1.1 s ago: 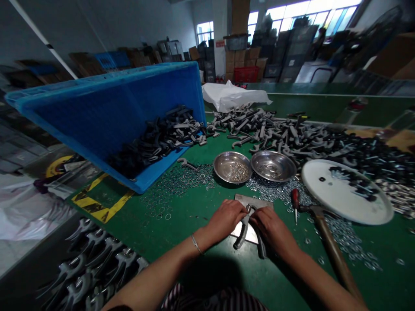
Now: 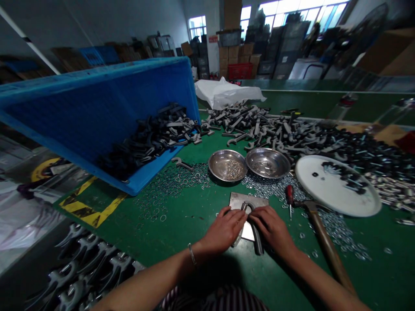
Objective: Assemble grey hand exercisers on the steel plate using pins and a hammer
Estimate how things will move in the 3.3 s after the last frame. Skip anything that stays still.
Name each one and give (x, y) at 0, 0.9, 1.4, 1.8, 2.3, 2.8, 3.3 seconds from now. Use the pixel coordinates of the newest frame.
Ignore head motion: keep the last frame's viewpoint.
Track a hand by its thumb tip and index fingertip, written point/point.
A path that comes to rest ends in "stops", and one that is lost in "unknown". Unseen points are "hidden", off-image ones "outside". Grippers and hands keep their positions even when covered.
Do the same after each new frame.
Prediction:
wooden-handled claw hammer: (324, 237) (324, 237) (308, 217) (325, 227) (268, 224) (299, 227) (301, 232)
left hand: (241, 227)/(250, 217) (224, 177)/(228, 176) unknown
right hand: (252, 218)/(250, 217) (265, 231)/(245, 220) (291, 226)/(284, 215) (320, 245)/(321, 242) (276, 237)/(275, 243) (300, 233)/(291, 239) (298, 238)/(291, 244)

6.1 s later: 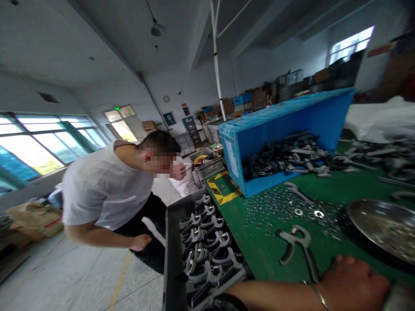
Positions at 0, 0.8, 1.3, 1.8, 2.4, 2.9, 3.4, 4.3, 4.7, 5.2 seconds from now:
grey and black exerciser handle: hidden hidden hidden hidden hidden (307, 164) (381, 236) outside outside (333, 254)
small steel spring: hidden hidden hidden outside outside outside outside outside (372, 301) (335, 243)

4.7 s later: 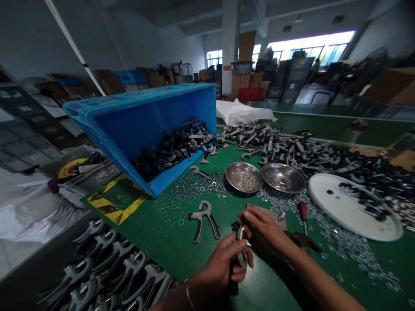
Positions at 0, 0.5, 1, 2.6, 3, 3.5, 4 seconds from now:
grey and black exerciser handle: (241, 253) (222, 215) (263, 244) (250, 242) (265, 252) (263, 254) (257, 250)
small steel spring: (240, 233) (222, 206) (259, 226) (242, 226) (256, 232) (259, 239) (251, 233)
black-knobbed adjusting screw: hidden hidden hidden (274, 256) (280, 267) (272, 260) (266, 258)
left hand: (244, 242)/(248, 244) (229, 206)/(231, 212) (269, 229)/(268, 230) (259, 233)/(260, 239) (268, 241)/(270, 247) (267, 246)/(266, 250) (259, 242)/(260, 247)
right hand: (243, 215)/(238, 219) (248, 209)/(244, 208) (276, 244)/(271, 245) (288, 276)/(284, 266) (287, 279)/(278, 263) (275, 262)/(272, 277) (267, 268)/(266, 271)

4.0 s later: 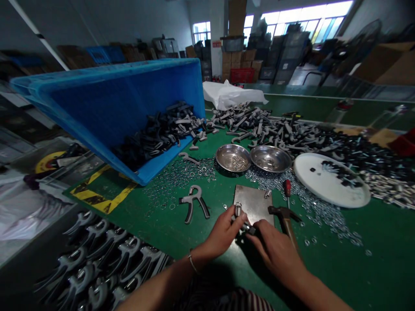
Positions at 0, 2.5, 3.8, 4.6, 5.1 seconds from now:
wooden-handled claw hammer: (290, 235) (280, 225) (291, 221) (296, 225) (296, 225)
grey and black exerciser handle: (243, 224) (245, 202) (249, 205) (260, 212) (260, 210)
small steel spring: (238, 210) (256, 196) (255, 198) hidden hidden
black-knobbed adjusting screw: (252, 230) (252, 210) (251, 212) hidden hidden
right hand: (250, 237)/(251, 241) (287, 223)/(285, 218) (295, 222)/(289, 214) (276, 213)/(271, 200) (270, 209)/(267, 198)

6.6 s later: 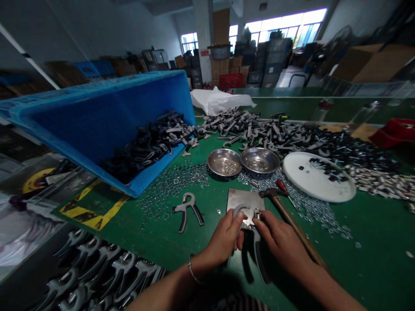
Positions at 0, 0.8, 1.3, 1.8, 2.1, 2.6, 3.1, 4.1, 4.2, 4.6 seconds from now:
grey and black exerciser handle: (258, 238) (253, 260) (242, 212) stops
grey hooked exerciser arm: (240, 216) (248, 239) (238, 198) (238, 198) (238, 198) (238, 198) (238, 198) (238, 198) (238, 198) (242, 200)
small steel spring: (257, 214) (263, 237) (254, 214) (249, 199) stops
left hand: (243, 214)/(248, 221) (264, 264)/(248, 237) (244, 196)/(238, 191) (247, 163)/(249, 163) (258, 161)/(257, 162) (245, 164)/(246, 164) (259, 162)/(256, 159) (244, 181)/(243, 182) (238, 189)/(237, 190) (240, 197)/(240, 200)
right hand: (257, 221)/(257, 226) (254, 239)/(248, 242) (254, 177)/(254, 179) (262, 165)/(264, 165) (262, 166)/(264, 164) (258, 167)/(260, 164) (259, 166)/(261, 162) (258, 190)/(259, 194) (256, 190)/(258, 195) (255, 195)/(255, 199)

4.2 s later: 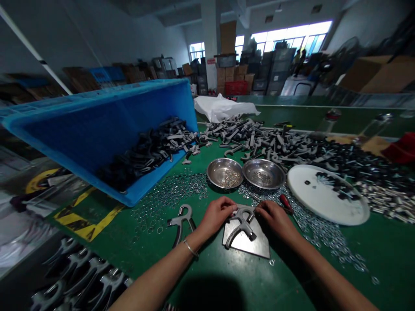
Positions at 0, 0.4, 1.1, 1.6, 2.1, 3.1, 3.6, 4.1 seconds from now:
wooden-handled claw hammer: hidden hidden (289, 223) (266, 229) (307, 246) (290, 241) stops
red-handled awl: (287, 204) (287, 204) (287, 204) (287, 204) (287, 204) (265, 212) (250, 205) (268, 212)
grey hooked exerciser arm: (239, 215) (241, 217) (246, 216) (242, 221) (251, 237) (252, 240) (253, 242) (253, 238)
small steel spring: (250, 218) (250, 218) (250, 218) (250, 218) (250, 218) (241, 215) stops
black-knobbed adjusting screw: (252, 237) (253, 237) (253, 237) (239, 229) (227, 222) stops
left hand: (237, 207)/(236, 207) (238, 214)/(238, 217) (246, 227)/(245, 219) (243, 229)/(237, 198) (221, 193)/(229, 187) (241, 235)/(237, 222) stops
right hand: (257, 207)/(258, 212) (256, 212)/(255, 216) (285, 227)/(285, 221) (264, 236)/(261, 234) (300, 243)/(304, 254) (254, 209)/(255, 213) (243, 207)/(247, 211) (257, 211)/(260, 213)

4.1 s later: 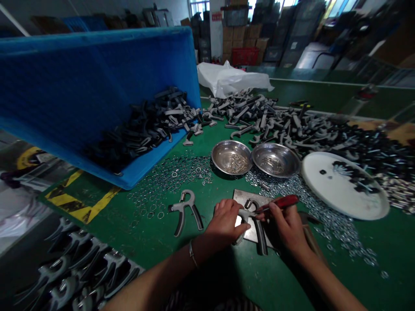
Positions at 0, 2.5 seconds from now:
red-handled awl: (281, 204) (310, 192)
left hand: (249, 226)/(244, 211) (230, 161)/(230, 163)
right hand: (271, 204)/(273, 205) (237, 164)/(239, 164)

